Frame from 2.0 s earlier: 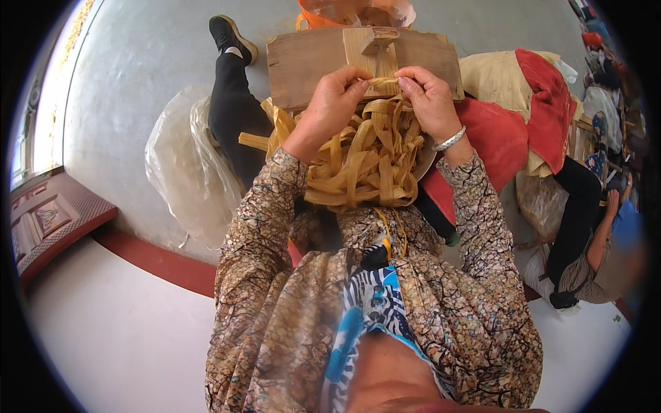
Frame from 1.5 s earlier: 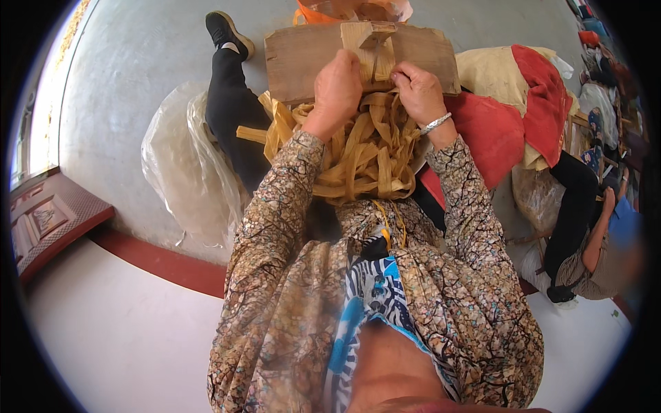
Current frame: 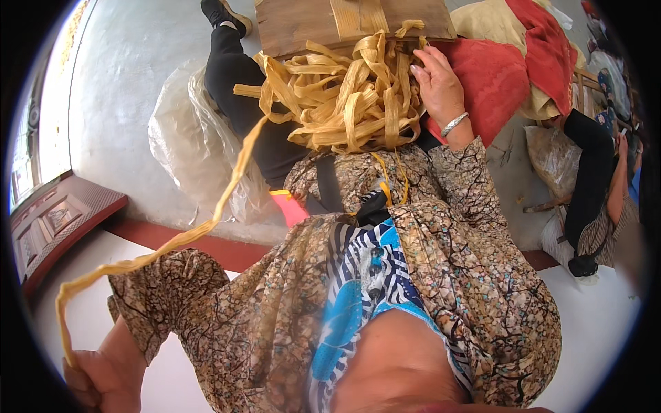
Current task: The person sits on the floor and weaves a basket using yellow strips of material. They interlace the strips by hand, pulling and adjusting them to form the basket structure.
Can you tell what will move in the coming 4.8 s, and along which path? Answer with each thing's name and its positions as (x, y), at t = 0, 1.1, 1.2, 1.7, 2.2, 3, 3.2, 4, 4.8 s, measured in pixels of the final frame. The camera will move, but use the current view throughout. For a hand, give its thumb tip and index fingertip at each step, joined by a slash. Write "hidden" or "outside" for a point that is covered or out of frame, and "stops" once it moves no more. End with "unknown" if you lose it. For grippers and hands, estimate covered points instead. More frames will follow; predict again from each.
long yellow strip: (212, 222) (379, 68) (372, 97) (391, 60) (384, 80) (369, 80) (365, 100) (390, 81) (385, 84)
left hand: outside/(105, 403) (379, 76)/(367, 76) (360, 59)/(346, 60) (397, 74)/(403, 68) (369, 97)/(372, 74) (355, 78)/(369, 90) (348, 94)/(361, 96) (363, 50)/(373, 63) (370, 94)/(376, 71)
right hand: (418, 64)/(420, 48) (384, 69)/(391, 73) (378, 99)/(377, 100) (384, 56)/(376, 43) (378, 78)/(373, 82) (426, 31)/(421, 28) (430, 37)/(420, 36) (370, 77)/(355, 68) (381, 83)/(369, 82)

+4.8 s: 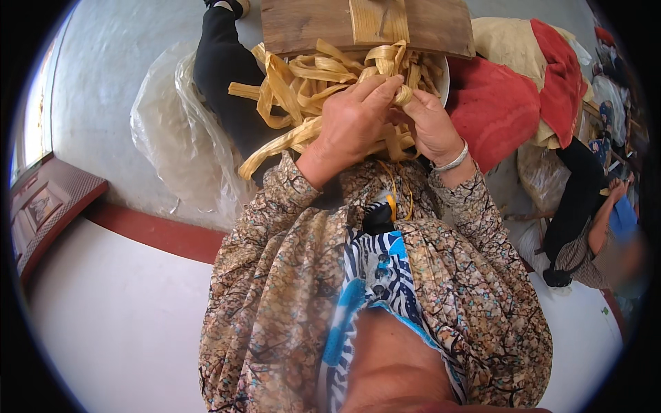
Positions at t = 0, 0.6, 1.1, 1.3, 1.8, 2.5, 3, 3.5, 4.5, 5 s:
long yellow strip: (401, 95) (395, 78) (390, 94) (391, 95) (399, 107) (386, 20) (383, 56) (351, 136) (398, 102) (404, 88)
left hand: (384, 103)/(395, 81) (389, 73)/(392, 80) (368, 105)/(372, 99) (380, 109)/(383, 101) (387, 114)/(384, 108) (364, 15)/(360, 17) (367, 42)/(365, 45) (363, 72)/(354, 79) (377, 111)/(390, 93) (389, 99)/(401, 79)
right hand: (397, 93)/(384, 89) (400, 85)/(396, 78) (409, 95)/(408, 66) (393, 114)/(390, 96) (409, 110)/(399, 97) (406, 18)/(403, 19) (409, 48)/(412, 40) (354, 138)/(347, 142) (394, 98)/(384, 98) (399, 88)/(385, 76)

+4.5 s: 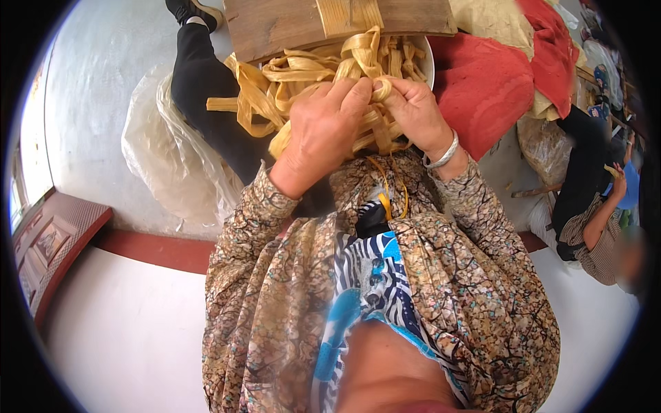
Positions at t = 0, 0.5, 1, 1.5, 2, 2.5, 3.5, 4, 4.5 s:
long yellow strip: (380, 90) (385, 75) (388, 68) (388, 72) (391, 90) (388, 75) (386, 93) (394, 110) (363, 22)
left hand: (359, 103)/(368, 82) (370, 88)/(378, 66) (385, 89)/(381, 83) (380, 89)/(383, 82) (379, 104)/(386, 78) (375, 79)/(384, 92) (368, 103)/(367, 100) (377, 117)/(373, 113) (338, 19)/(342, 20)
right hand: (375, 86)/(365, 88) (379, 75)/(364, 65) (387, 72)/(372, 56) (383, 68)/(389, 65) (390, 89)/(374, 81) (396, 61)/(390, 56) (393, 107)/(385, 86) (409, 104)/(400, 102) (392, 20)/(386, 18)

